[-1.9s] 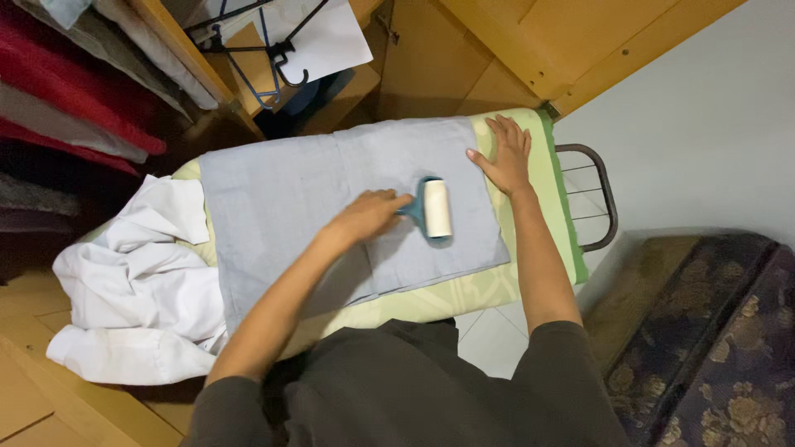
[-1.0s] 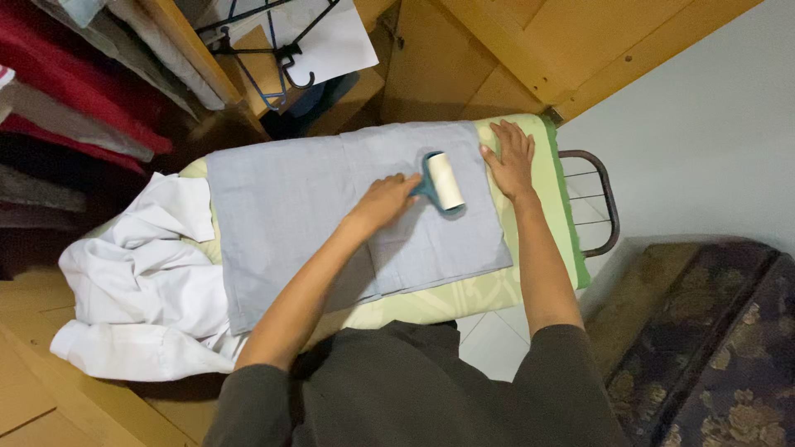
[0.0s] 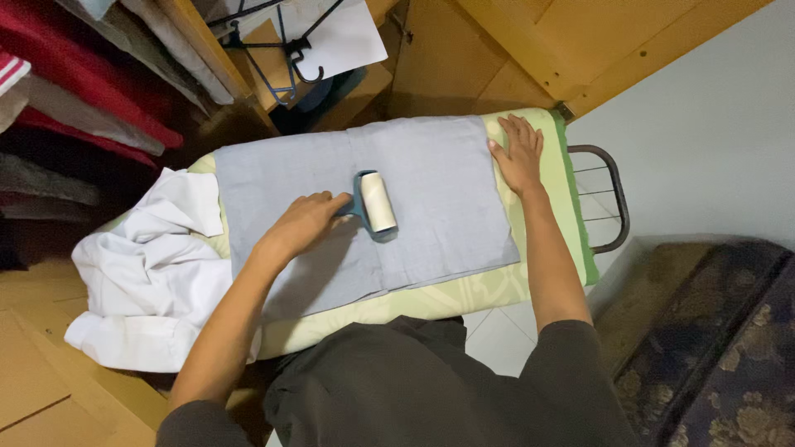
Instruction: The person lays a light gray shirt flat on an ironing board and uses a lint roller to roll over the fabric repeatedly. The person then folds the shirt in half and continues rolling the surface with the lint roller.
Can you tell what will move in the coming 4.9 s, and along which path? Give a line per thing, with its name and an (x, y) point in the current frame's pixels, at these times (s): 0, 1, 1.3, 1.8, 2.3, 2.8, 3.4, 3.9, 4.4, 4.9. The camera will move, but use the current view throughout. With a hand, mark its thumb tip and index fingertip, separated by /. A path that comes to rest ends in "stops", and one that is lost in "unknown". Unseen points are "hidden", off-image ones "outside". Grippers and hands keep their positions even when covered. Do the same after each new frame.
lint roller with teal handle: (369, 205) (402, 225) (381, 231) (449, 206) (431, 212) (383, 213) (474, 169) (405, 184) (379, 179) (452, 142)
left hand: (341, 221)/(348, 205) (378, 243)/(382, 226) (356, 251)/(360, 232) (430, 229)/(431, 212) (408, 233)/(412, 212) (360, 231)/(361, 212) (453, 189)/(455, 170) (382, 196)/(383, 181) (361, 198)/(357, 179) (432, 153)/(438, 132)

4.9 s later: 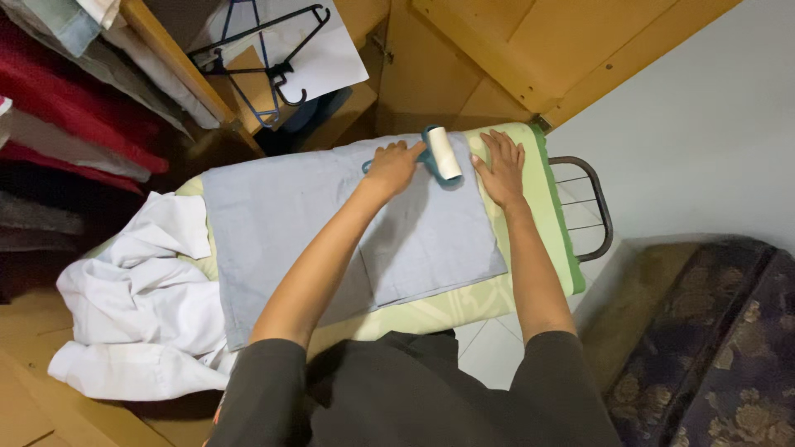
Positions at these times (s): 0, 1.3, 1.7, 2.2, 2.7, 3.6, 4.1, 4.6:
lint roller with teal handle: (435, 155) (350, 186) (365, 171) (369, 168) (380, 164) (404, 181) (303, 187) (246, 189)
left hand: (415, 167)/(421, 147) (335, 210)/(327, 192) (361, 209)/(355, 190) (392, 213)/(373, 190) (364, 206)/(358, 192) (343, 206)/(324, 180) (262, 205)/(239, 181) (228, 212)/(211, 188)
right hand: (473, 159)/(483, 136) (472, 158)/(481, 135) (471, 149)/(481, 130) (373, 193)/(386, 192) (388, 176)/(400, 169) (424, 191)/(429, 172) (323, 189)/(323, 174) (272, 198)/(271, 180)

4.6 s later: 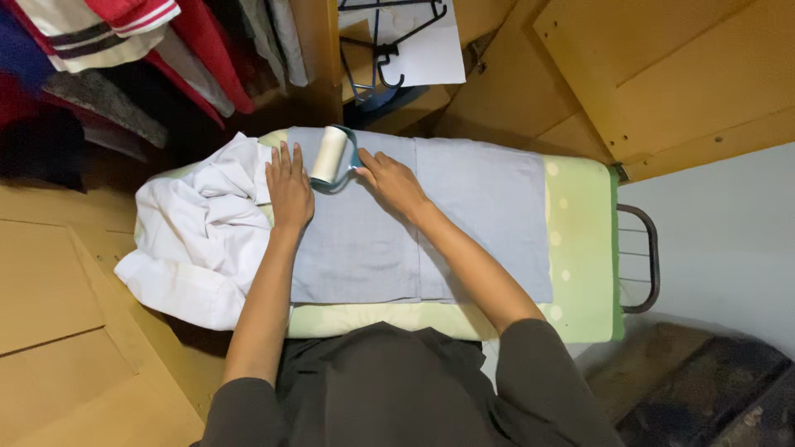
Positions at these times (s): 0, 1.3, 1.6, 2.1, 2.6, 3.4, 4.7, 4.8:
lint roller with teal handle: (335, 158) (310, 149) (348, 167) (404, 188) (308, 166) (403, 191) (379, 206) (399, 207)
left hand: (304, 174)/(297, 146) (288, 180)/(281, 153) (290, 179)/(282, 152) (289, 178)/(282, 153) (274, 178)/(265, 150) (296, 183)/(290, 157) (300, 219)/(290, 172) (304, 210)/(290, 172)
right hand: (357, 174)/(360, 156) (335, 170)/(336, 147) (372, 189)/(372, 164) (434, 203)/(429, 181) (332, 180)/(328, 158) (435, 200)/(424, 177) (409, 219)/(400, 196) (433, 219)/(421, 197)

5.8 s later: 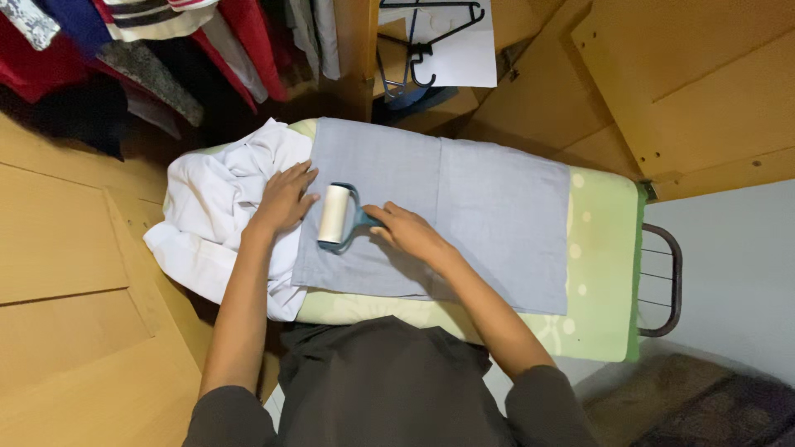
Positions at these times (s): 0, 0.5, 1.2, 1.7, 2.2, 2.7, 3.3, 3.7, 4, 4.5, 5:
lint roller with teal handle: (343, 216) (428, 227) (376, 230) (423, 243) (398, 238) (420, 242) (392, 250) (362, 247) (346, 249) (415, 262) (348, 264)
left hand: (316, 199)/(315, 171) (324, 231)/(314, 181) (265, 222)/(274, 196) (234, 170)/(220, 148) (332, 210)/(323, 186) (343, 225)/(329, 196) (315, 247)/(305, 204) (328, 193)/(328, 168) (328, 179)/(325, 155) (327, 176)/(324, 152) (323, 175)/(321, 150)
right hand: (371, 232)/(363, 209) (461, 239)/(450, 220) (407, 244)/(397, 224) (454, 259)/(445, 239) (430, 255)/(421, 232) (451, 259)/(443, 236) (425, 265)/(415, 243) (393, 264)/(386, 239) (375, 266)/(367, 240) (447, 273)/(436, 251) (382, 281)/(372, 256)

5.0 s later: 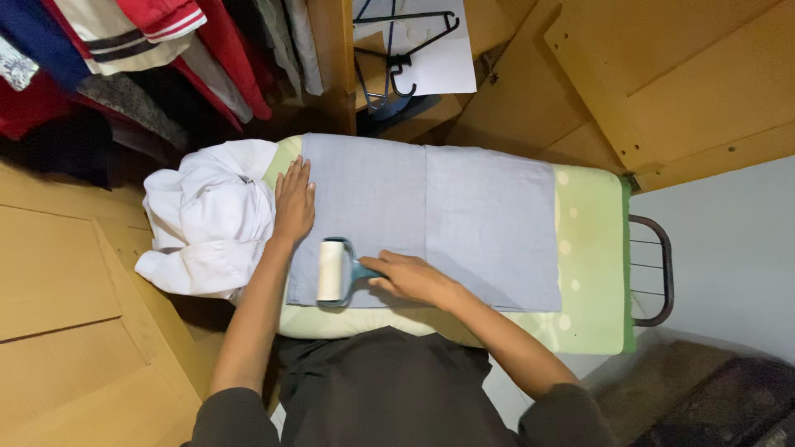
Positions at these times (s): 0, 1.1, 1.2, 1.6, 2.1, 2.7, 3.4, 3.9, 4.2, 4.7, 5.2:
lint roller with teal handle: (339, 271) (399, 271) (382, 272) (315, 281) (378, 275) (396, 270) (340, 264) (398, 264) (355, 253) (339, 247) (397, 247)
right hand: (373, 286)/(363, 261) (432, 281)/(418, 258) (416, 284)/(404, 261) (344, 293)/(335, 268) (408, 286)/(397, 263) (424, 284)/(417, 259) (369, 280)/(359, 254) (429, 279)/(417, 256) (382, 273)/(376, 248) (367, 261)/(356, 240) (429, 263)/(419, 240)

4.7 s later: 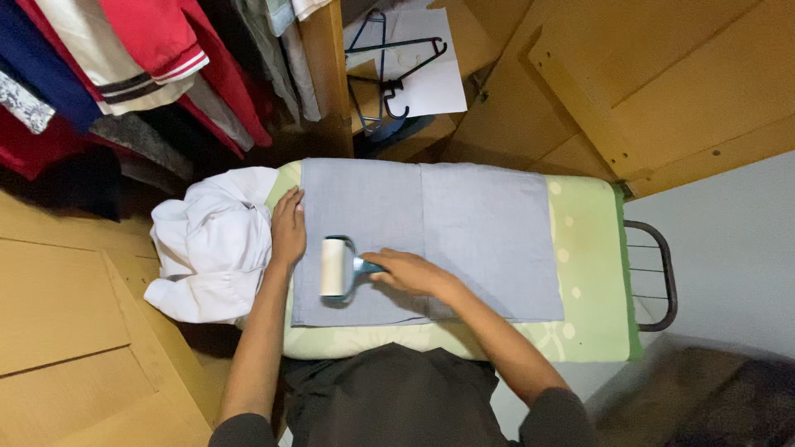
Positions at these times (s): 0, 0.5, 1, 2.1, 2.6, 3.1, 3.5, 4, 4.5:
lint roller with teal handle: (342, 267) (399, 265) (338, 255) (341, 252) (379, 257) (389, 251) (324, 227) (404, 255) (365, 233)
left hand: (299, 206)/(303, 191) (300, 209)/(299, 191) (292, 203)/(298, 192) (298, 204)/(300, 192) (305, 208)/(304, 189) (300, 205)/(299, 187) (284, 200)/(288, 184) (310, 208)/(304, 186) (300, 206)/(297, 187)
right hand: (370, 279)/(359, 259) (431, 279)/(419, 256) (365, 270)/(360, 248) (367, 267)/(361, 245) (409, 270)/(399, 251) (413, 269)/(410, 247) (348, 247)/(348, 225) (432, 275)/(430, 252) (389, 252)/(390, 232)

